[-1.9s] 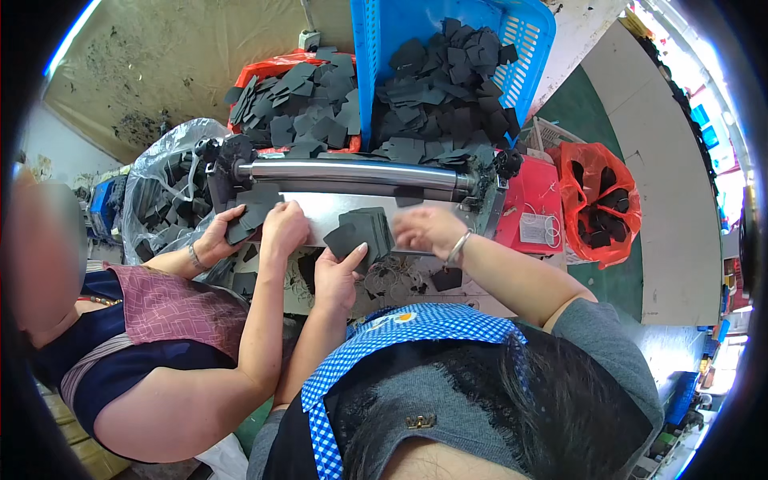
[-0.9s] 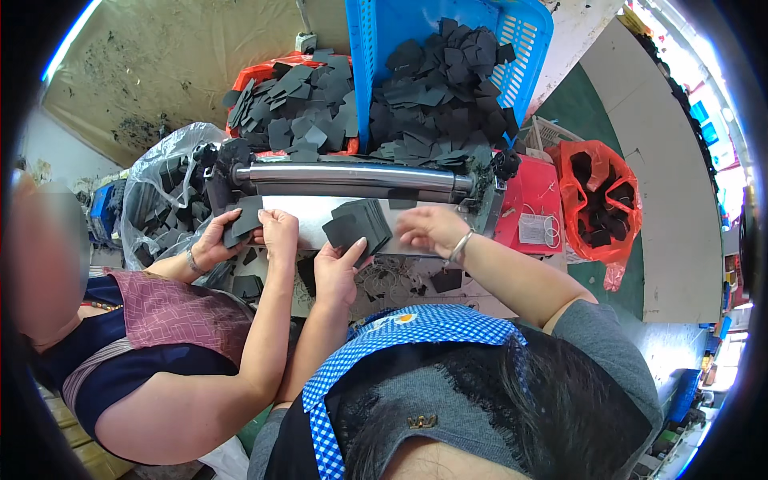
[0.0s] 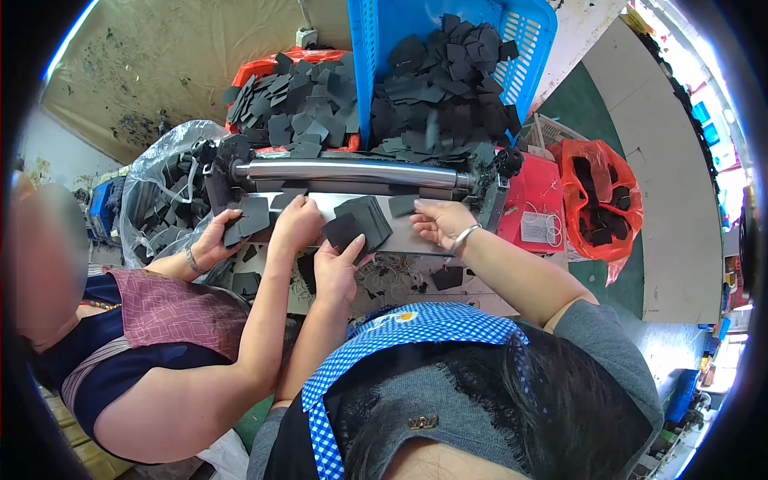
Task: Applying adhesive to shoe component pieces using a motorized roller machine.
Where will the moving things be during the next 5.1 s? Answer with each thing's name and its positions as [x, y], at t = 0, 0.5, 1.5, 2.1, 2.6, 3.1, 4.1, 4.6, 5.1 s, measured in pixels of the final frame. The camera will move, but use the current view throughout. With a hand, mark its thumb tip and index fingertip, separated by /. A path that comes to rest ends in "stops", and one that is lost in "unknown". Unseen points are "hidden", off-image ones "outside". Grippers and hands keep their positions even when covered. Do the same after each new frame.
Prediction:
thin stack of black shoe pieces: [359, 226] [359, 228] [358, 227] [360, 230] [362, 234] [387, 223] hidden hidden hidden
handful of loose black pieces: hidden hidden hidden hidden hidden hidden hidden [544, 128] [502, 159]
left hand: [361, 237]/[357, 227] [361, 238]/[358, 230] [362, 238]/[360, 230] [366, 238]/[366, 232] [364, 240]/[364, 235] [358, 257]/[361, 261] [341, 293]/[338, 298] [266, 243]/[289, 231] [228, 235]/[233, 224]
right hand: [411, 206]/[412, 216] [405, 208]/[408, 216] [412, 212]/[411, 221] [391, 232]/[392, 239] [389, 239]/[393, 250] [391, 233]/[395, 245] [477, 119]/[488, 123] [516, 88]/[517, 97] [512, 180]/[499, 149]

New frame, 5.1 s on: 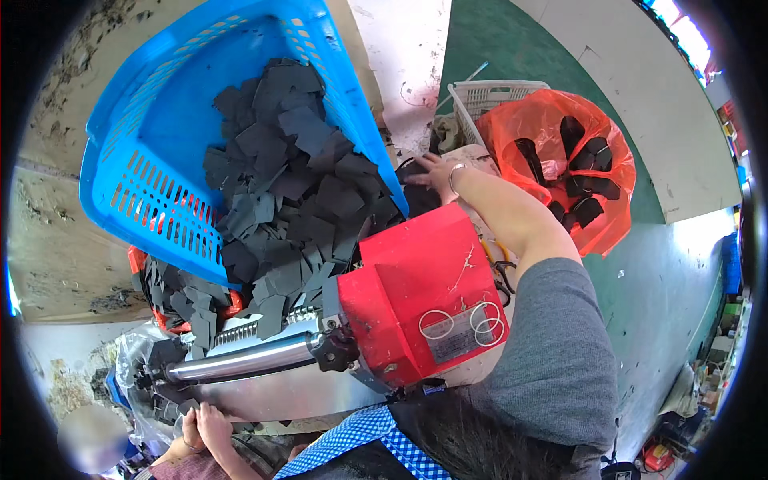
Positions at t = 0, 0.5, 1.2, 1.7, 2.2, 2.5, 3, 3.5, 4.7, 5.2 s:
handful of loose black pieces: [419, 186] [429, 184] [475, 195] [462, 198] [247, 143] [254, 113] hidden hidden hidden hidden
left hand: [203, 408]/[200, 402] [204, 404]/[209, 392] [206, 402]/[208, 387] [207, 400]/[208, 388] [216, 404]/[209, 404] [220, 399]/[216, 398] [216, 401]/[214, 398] [213, 403]/[205, 408] [287, 411]/[276, 412] [303, 398]/[273, 385]
right hand: [443, 205]/[412, 174] [445, 183]/[439, 173] [494, 207]/[492, 198] [472, 214]/[474, 204] [313, 158]/[297, 131] [283, 126]/[272, 94] [306, 140]/[301, 125] [421, 107]/[428, 99] [291, 219]/[321, 184] [338, 439]/[331, 419]

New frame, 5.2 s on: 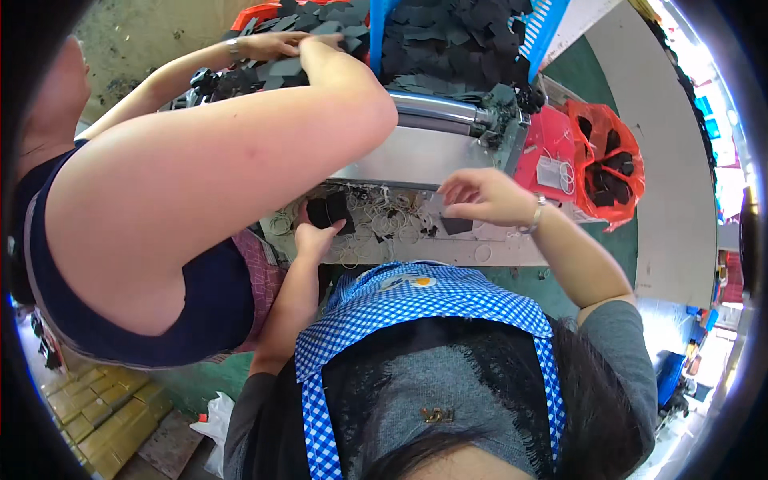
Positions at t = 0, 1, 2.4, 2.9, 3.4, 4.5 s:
thick stack of black shoe pieces: [335, 206] [365, 216] [404, 190] [391, 183] [390, 179] [388, 191]
banded stack of black shoe pieces: [319, 214] [338, 237] [353, 225] [351, 214] [329, 216] [321, 218]
left hand: [340, 223]/[305, 204] [345, 232]/[347, 209] [356, 236]/[352, 206] [358, 223]/[344, 202] [338, 208]/[331, 193] [289, 214]/[326, 194]
right hand: [452, 212]/[448, 192] [367, 257]/[366, 179] [417, 215]/[397, 165] [396, 196]/[391, 174] [393, 202]/[379, 161] [401, 163]/[363, 172]

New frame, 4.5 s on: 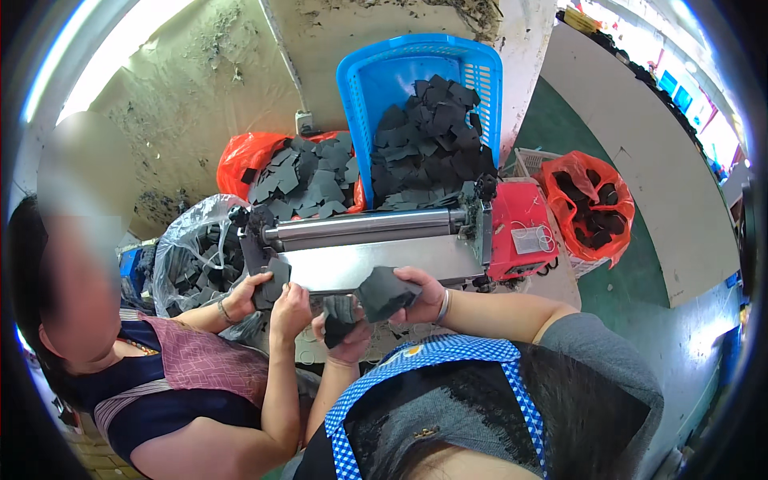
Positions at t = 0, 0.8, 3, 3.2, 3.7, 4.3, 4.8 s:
thick stack of black shoe pieces: [386, 292] [431, 278] [374, 276] [363, 277] [366, 275] [371, 276] [373, 273]
banded stack of black shoe pieces: [341, 318] [393, 329] stops
left hand: [316, 318]/[342, 300] [391, 331]/[379, 319] [374, 284]/[373, 277] [370, 282]/[369, 275] [373, 284]/[374, 275] stops
right hand: [392, 269]/[366, 280] [437, 270]/[434, 268] [399, 275]/[404, 278] [405, 249]/[410, 256] [404, 248]/[409, 256] [398, 269]/[405, 272] [398, 275]/[403, 277]

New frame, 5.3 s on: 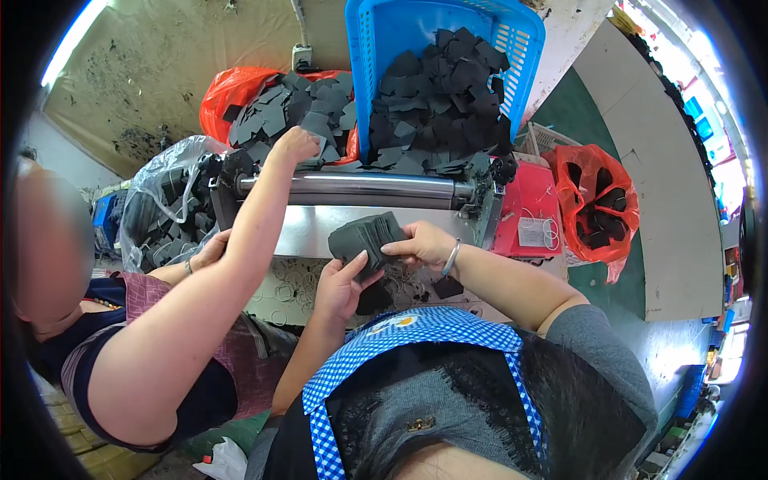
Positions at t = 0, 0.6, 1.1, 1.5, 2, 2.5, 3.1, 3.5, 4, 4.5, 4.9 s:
thick stack of black shoe pieces: [366, 241] [353, 240] [348, 239] [356, 238] [356, 241] [360, 249] [355, 252] [335, 247] [343, 241] [351, 241] [353, 238]
single black shoe piece: hidden hidden hidden hidden hidden hidden hidden [378, 201] [396, 221] hidden hidden
left hand: [362, 254]/[365, 245] [357, 250]/[359, 243] [354, 249]/[357, 243] [356, 250]/[357, 244] [356, 250]/[358, 245] [361, 261]/[361, 252] [358, 263]/[357, 254] [336, 257]/[335, 248] [345, 250]/[346, 240] [354, 255]/[355, 245] [357, 255]/[356, 244]
right hand: [386, 248]/[390, 250] [391, 233]/[396, 238] [391, 223]/[395, 227] [390, 229]/[395, 237] [385, 240]/[392, 245] [383, 165]/[398, 162] [391, 181]/[406, 174] [387, 201]/[396, 216] [397, 221]/[400, 232] [387, 245]/[388, 249] [388, 237]/[388, 242]

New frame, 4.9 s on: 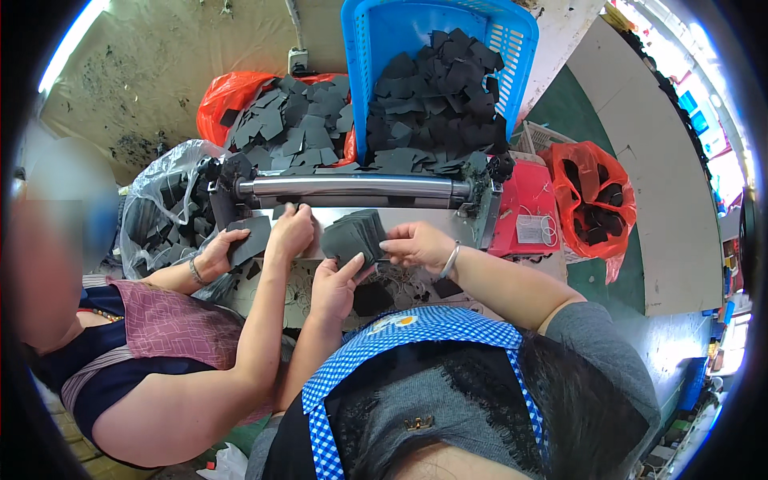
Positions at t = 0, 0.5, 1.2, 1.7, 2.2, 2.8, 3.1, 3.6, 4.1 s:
right hand: [387, 238]/[388, 242] [390, 236]/[392, 243] [386, 248]/[391, 249] [397, 225]/[398, 230] [404, 224]/[403, 231] [397, 235]/[395, 244] [394, 226]/[396, 239] [385, 244]/[388, 247] [387, 244]/[392, 249]

